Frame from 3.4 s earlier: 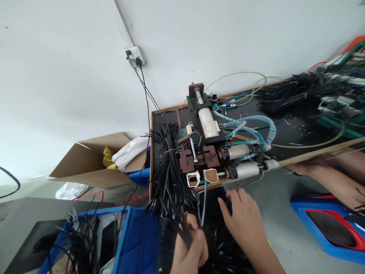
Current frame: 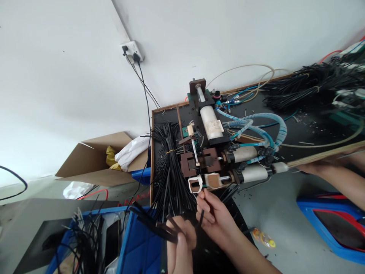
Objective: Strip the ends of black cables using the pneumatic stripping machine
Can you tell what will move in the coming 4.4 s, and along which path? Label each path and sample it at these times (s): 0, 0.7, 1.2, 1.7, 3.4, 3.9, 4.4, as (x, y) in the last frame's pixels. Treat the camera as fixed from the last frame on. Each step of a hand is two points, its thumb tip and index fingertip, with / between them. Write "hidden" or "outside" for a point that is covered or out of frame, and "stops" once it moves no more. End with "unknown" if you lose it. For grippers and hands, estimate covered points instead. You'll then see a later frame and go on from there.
small bunch of black cables: hidden (175, 225) (164, 220) (162, 222) hidden hidden (178, 214)
single black cable: hidden (201, 209) (206, 199) (204, 199) hidden hidden hidden
right hand: (203, 189)/(201, 197) (204, 219)/(194, 221) (205, 193)/(204, 203) (204, 192)/(202, 200) (206, 194)/(204, 209) stops

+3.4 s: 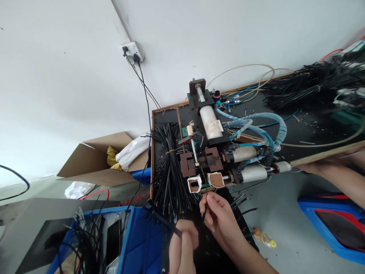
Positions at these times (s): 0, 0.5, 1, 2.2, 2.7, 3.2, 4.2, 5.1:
small bunch of black cables: hidden hidden (178, 213) (153, 247) hidden hidden (166, 224) (196, 211)
right hand: (206, 194)/(203, 208) (204, 194)/(204, 208) (204, 193)/(204, 206) (208, 191)/(206, 210) (206, 187)/(208, 202) (204, 186)/(201, 201) (204, 192)/(209, 207) (196, 218)/(205, 234)

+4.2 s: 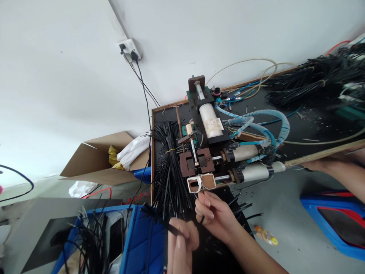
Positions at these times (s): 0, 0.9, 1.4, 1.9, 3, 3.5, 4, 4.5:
small bunch of black cables: (165, 224) (196, 211) hidden hidden hidden hidden hidden hidden
large loose bundle of stripped black cables: (212, 250) (212, 250) (212, 250) (212, 250) (212, 250) (212, 250) (206, 243) (204, 243)
single black cable: hidden (198, 206) (205, 198) (206, 197) hidden hidden hidden hidden
single black cable: hidden hidden (185, 213) (189, 210) (206, 207) (209, 193) (204, 198) (203, 197)
left hand: (177, 234)/(189, 240) (195, 227)/(197, 243) (186, 227)/(198, 231) (189, 225)/(200, 232) (207, 227)/(214, 241) (206, 246)/(203, 219) (195, 255)/(199, 247) (195, 262)/(199, 252)
right hand: (204, 192)/(209, 206) (196, 218)/(205, 234) (205, 198)/(205, 214) (205, 194)/(205, 210) (208, 214)/(200, 218) (206, 197)/(200, 206) (205, 195)/(200, 205) (203, 197)/(200, 207)

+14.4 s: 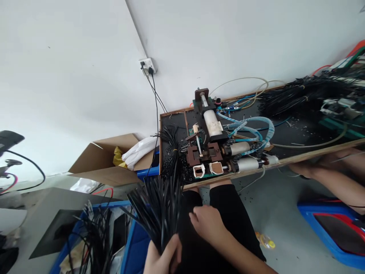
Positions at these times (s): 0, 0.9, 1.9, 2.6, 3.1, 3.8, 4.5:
thick bundle of black cables: hidden (177, 215) (169, 199) (171, 196) (166, 203) (167, 201) (162, 203)
single black cable: hidden (201, 191) (209, 184) (207, 182) (200, 196) hidden hidden
right hand: (184, 218)/(190, 225) (201, 186)/(200, 199) (209, 182)/(208, 193) (207, 178)/(207, 190) (199, 196)/(208, 208) (199, 188)/(196, 203) (208, 181)/(206, 191)

